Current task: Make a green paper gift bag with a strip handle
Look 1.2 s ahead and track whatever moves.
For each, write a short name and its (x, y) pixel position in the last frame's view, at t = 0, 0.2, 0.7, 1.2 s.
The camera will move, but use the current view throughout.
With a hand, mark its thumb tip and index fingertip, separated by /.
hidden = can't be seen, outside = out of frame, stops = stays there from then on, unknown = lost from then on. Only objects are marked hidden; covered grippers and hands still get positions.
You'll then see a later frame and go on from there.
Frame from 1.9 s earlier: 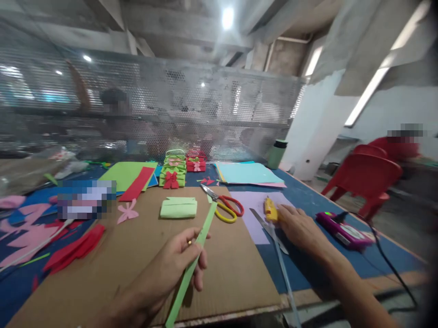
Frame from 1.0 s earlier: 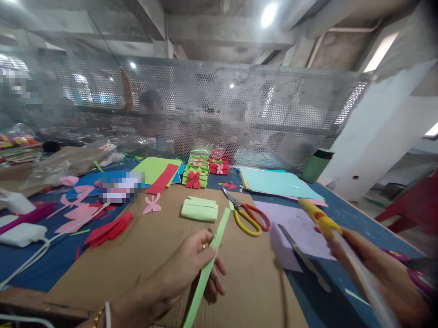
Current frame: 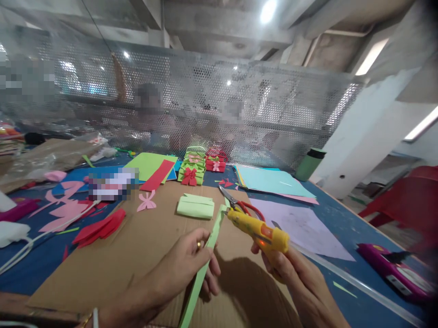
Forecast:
yellow hot glue gun: (264, 236) (259, 238) (259, 239) (253, 250)
right hand: (271, 253)/(256, 251) (267, 258)/(255, 250) (270, 258)/(256, 247) (265, 269)/(249, 257)

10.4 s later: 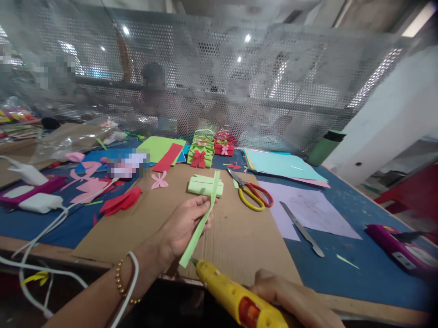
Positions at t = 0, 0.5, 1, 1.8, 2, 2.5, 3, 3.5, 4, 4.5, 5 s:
green paper strip: (204, 219) (205, 219) (204, 226) (213, 233) (215, 234) (226, 256) outside outside (210, 281) (211, 239) (212, 236)
yellow hot glue gun: hidden hidden (306, 261) (309, 208) (318, 211) stops
left hand: (212, 205)/(217, 203) (215, 202)/(216, 202) (221, 207)/(218, 205) (233, 223)/(226, 223) (233, 221)/(228, 224) (243, 239)/(241, 244) (255, 299)/(242, 305) outside (250, 258)/(238, 263) (228, 223)/(228, 219) (228, 223)/(228, 223)

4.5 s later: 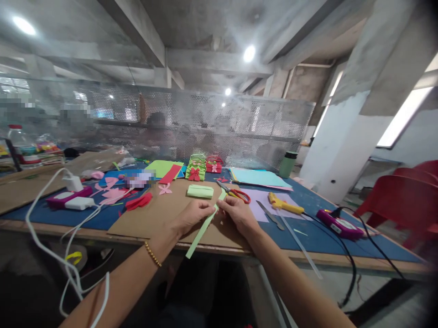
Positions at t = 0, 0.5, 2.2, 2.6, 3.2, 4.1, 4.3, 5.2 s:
green paper strip: (206, 223) (206, 221) (216, 204) (222, 198) (226, 195) (214, 198) (204, 208) (194, 218)
right hand: (215, 202)/(214, 201) (214, 203)/(213, 202) (215, 201)/(214, 199) (216, 199)/(215, 196) (220, 196)/(220, 193) (220, 189)/(219, 188) (218, 191)/(217, 189) (215, 194)/(214, 193)

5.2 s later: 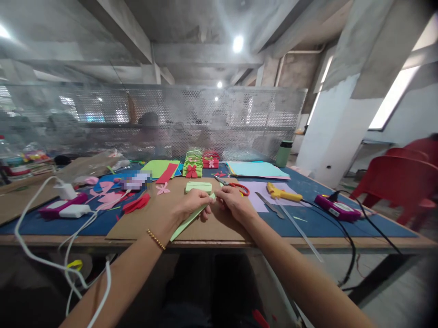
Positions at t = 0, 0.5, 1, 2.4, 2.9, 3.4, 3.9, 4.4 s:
green paper strip: (194, 215) (201, 205) (207, 195) hidden (223, 200) (217, 199) (223, 202) (224, 204)
folded green paper bag: (198, 188) (198, 188) (198, 188) (200, 200) (196, 212) (183, 201) (186, 197) (188, 202)
left hand: (215, 201)/(215, 202) (211, 201)/(210, 206) (192, 201)/(186, 211) (187, 203)/(202, 191) (197, 223)/(201, 190) (172, 207)/(187, 205) (182, 203)/(182, 204) (185, 215)/(186, 211)

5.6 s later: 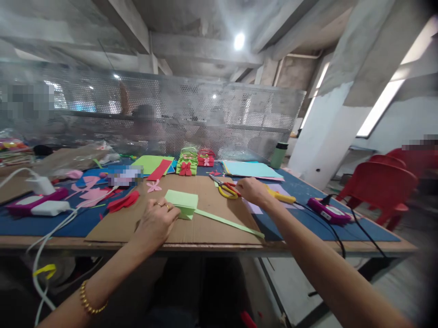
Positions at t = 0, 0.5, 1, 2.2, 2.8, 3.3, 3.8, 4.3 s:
yellow hot glue gun: (279, 196) (269, 193) (270, 179) (196, 206) (197, 207) (242, 191) (273, 180) (275, 195)
right hand: (238, 190)/(239, 185) (271, 197)/(273, 192) (271, 185)/(275, 196) (210, 209)/(207, 214) (210, 211)/(208, 215) unknown

